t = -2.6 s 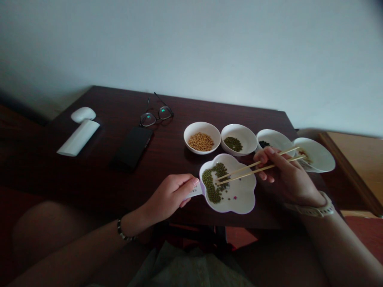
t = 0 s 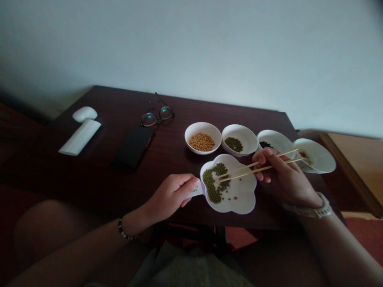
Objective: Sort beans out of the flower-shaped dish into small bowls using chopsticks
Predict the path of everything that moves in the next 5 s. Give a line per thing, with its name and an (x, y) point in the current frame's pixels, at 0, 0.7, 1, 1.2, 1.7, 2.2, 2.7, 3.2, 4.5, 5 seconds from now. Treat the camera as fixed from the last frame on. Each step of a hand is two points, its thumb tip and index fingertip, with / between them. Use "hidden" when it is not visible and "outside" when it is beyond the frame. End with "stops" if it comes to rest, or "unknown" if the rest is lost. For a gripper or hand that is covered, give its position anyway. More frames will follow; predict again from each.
pair of wooden chopsticks: (261, 167) (262, 167) (262, 166) (262, 167) (263, 165) (262, 165) (263, 165) (290, 150) (266, 161) (290, 149)
right hand: (265, 149)/(261, 164) (268, 148)/(266, 162) (268, 148)/(267, 163) (268, 148)/(267, 163) (271, 146)/(268, 163) (269, 148)/(265, 163) (270, 147)/(267, 162) (304, 137)/(306, 148) (277, 144)/(275, 159) (303, 138)/(302, 148)

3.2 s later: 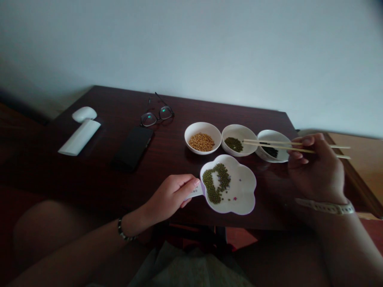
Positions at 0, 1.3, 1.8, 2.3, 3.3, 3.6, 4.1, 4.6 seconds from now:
pair of wooden chopsticks: (296, 147) (271, 159) (296, 147) (269, 163) (288, 152) (297, 147) (278, 163) (271, 167)
right hand: (311, 134)/(313, 145) (283, 141)/(281, 156) (309, 135)/(309, 145) (275, 145)/(274, 160) (303, 136)/(303, 148) (313, 135)/(310, 146) (285, 143)/(287, 159) (275, 146)/(274, 163)

